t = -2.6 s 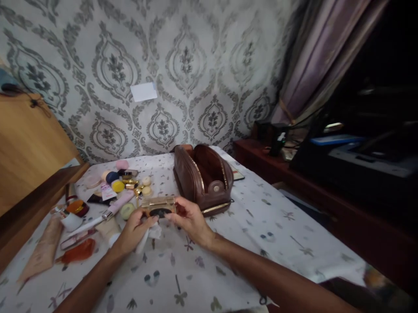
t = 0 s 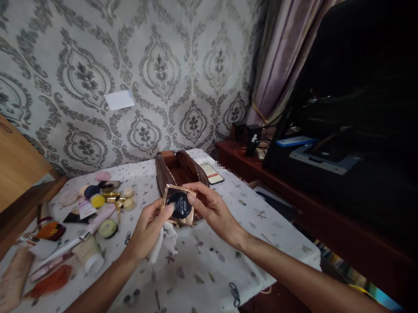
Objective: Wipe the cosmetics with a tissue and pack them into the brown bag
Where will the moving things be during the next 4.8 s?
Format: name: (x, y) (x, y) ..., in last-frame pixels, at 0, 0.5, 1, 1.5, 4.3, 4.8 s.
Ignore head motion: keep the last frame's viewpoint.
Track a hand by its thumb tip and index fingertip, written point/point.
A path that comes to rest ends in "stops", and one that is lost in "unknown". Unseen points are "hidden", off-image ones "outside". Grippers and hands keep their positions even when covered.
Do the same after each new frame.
square gold compact: (179, 204) (181, 185) (176, 166) (176, 149) (176, 171) hidden
white tissue: (164, 240) (155, 220) hidden hidden (158, 195) hidden
left hand: (175, 202)/(179, 206) (170, 192)/(169, 186) (166, 179)/(157, 158) (172, 185)/(175, 177) (169, 188)/(172, 179) (168, 188)/(173, 179)
right hand: (187, 196)/(182, 190) (182, 178)/(176, 184) (183, 160)/(172, 156) (178, 147)/(177, 150) unknown

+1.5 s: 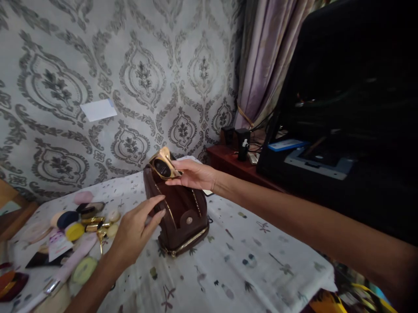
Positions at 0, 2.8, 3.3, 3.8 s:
square gold compact: (164, 165) (166, 192) hidden hidden

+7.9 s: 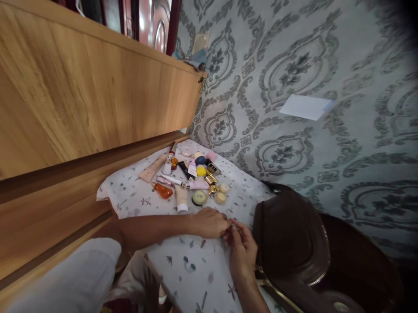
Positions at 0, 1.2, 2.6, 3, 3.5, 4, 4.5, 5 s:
round pink-lidded powder jar: (187, 152) hidden (233, 219) (229, 232) (225, 233) (225, 239) (227, 236) (222, 241)
white tissue: hidden hidden (231, 221) (235, 231) (223, 217) (221, 227) (228, 232) (227, 225)
left hand: (227, 231)/(226, 226) (197, 152)/(194, 146) (240, 229)/(250, 212) (246, 223)/(249, 227) (237, 196)/(233, 205) (234, 203)/(236, 215) (244, 208)/(239, 223) (245, 209)/(237, 219)
right hand: (231, 223)/(229, 221) (241, 220)/(233, 219) (255, 224)/(244, 217) (248, 223)/(232, 218) (236, 229)/(226, 223) (238, 235)/(231, 230) (239, 233)/(232, 229) (214, 244)/(225, 224)

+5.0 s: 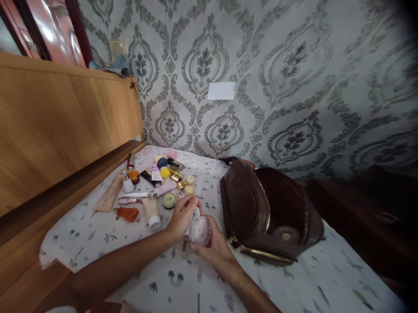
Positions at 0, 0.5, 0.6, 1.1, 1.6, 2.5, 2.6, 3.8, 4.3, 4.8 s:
round pink-lidded powder jar: (201, 231) (201, 232) (201, 232) (209, 223) (204, 222) (214, 214) (216, 215) (213, 216) (208, 219) (212, 219)
white tissue: (193, 217) (193, 214) (193, 214) (201, 210) (198, 205) (200, 208) (202, 209) (198, 208) (192, 220) (195, 215)
left hand: (201, 196)/(201, 207) (193, 193)/(196, 204) (194, 193)/(195, 204) (204, 205)/(208, 202) (200, 200)/(203, 202) (203, 203)/(206, 204) (204, 204)/(207, 205) (202, 202)/(203, 203) (201, 202)/(198, 207) (201, 199)/(198, 203)
right hand: (189, 242)/(195, 216) (190, 244)/(197, 218) (190, 244)/(197, 218) (199, 231)/(205, 209) (199, 233)/(203, 208) (209, 221)/(212, 207) (210, 221)/(213, 207) (205, 224)/(217, 206) (199, 227)/(213, 208) (200, 227)/(213, 208)

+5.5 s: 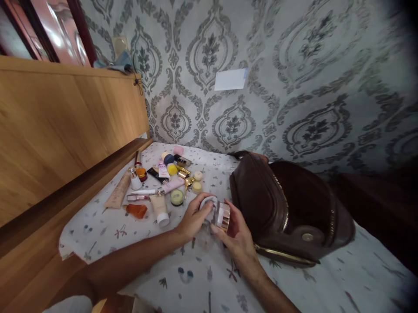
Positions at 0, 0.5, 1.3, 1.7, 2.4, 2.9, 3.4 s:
round pink-lidded powder jar: (221, 216) (222, 217) (222, 219) (231, 214) (232, 214) (236, 211) (238, 212)
white tissue: (209, 206) (209, 208) (204, 216) (206, 212) (206, 216) (214, 211) (211, 209)
left hand: (215, 200)/(216, 198) (217, 202)/(218, 202) (212, 203)/(213, 200) (213, 196)/(211, 195) (215, 199)/(215, 198) (221, 203)/(220, 207) (216, 207)/(216, 193)
right hand: (212, 223)/(224, 200) (209, 227)/(227, 205) (214, 228)/(232, 204) (218, 224)/(237, 203) (225, 226)/(234, 202) (257, 214)/(224, 212) (257, 216)/(231, 207)

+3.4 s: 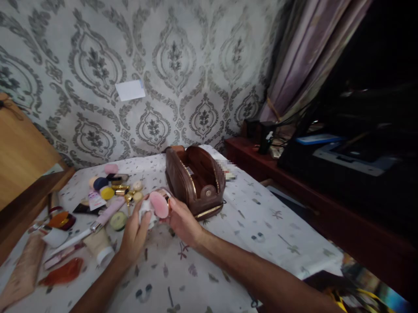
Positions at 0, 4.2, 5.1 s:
round pink-lidded powder jar: (160, 204) (198, 181) (198, 181)
white tissue: (146, 213) (164, 220) (163, 219)
left hand: (148, 209)/(149, 195) (165, 221)/(167, 213) (166, 221)/(166, 214)

